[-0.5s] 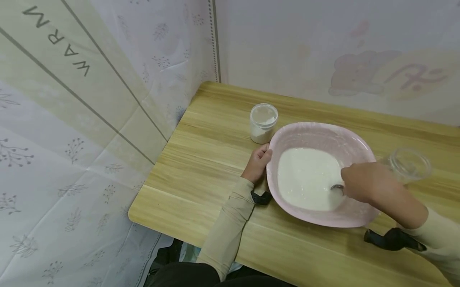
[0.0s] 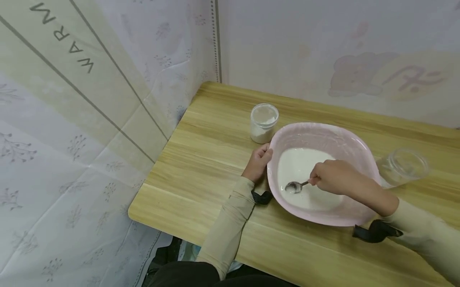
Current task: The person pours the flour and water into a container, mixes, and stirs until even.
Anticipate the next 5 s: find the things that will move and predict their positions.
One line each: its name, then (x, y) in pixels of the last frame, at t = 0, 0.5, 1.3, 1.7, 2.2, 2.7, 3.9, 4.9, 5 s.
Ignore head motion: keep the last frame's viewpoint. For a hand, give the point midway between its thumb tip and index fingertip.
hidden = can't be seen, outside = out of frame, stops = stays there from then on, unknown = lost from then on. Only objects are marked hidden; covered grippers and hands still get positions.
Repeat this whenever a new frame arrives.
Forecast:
metal spoon: (303, 184) (326, 150) (318, 194) (295, 166) (327, 152) hidden (320, 148) (311, 195) (327, 197)
right hand: (307, 183) (333, 160) (319, 193) (294, 169) (332, 160) unknown

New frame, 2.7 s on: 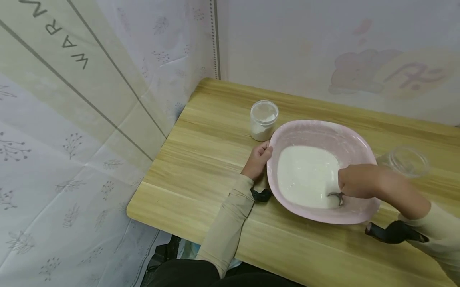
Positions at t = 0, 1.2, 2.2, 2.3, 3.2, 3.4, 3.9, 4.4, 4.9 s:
metal spoon: hidden (320, 146) (311, 193) (327, 195) (346, 156) (338, 153) (298, 160) (330, 199) (347, 171)

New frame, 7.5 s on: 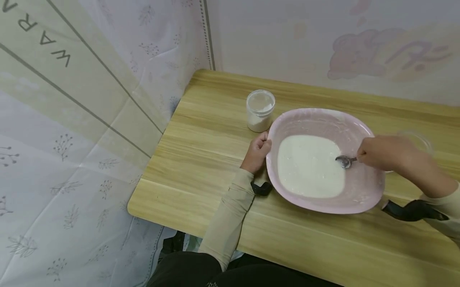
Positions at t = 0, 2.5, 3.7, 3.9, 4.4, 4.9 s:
metal spoon: (352, 159) (343, 175) (336, 153) (331, 171) (326, 145) (299, 139)
right hand: (361, 158) (346, 171) (341, 156) (337, 168) (328, 147) (301, 141)

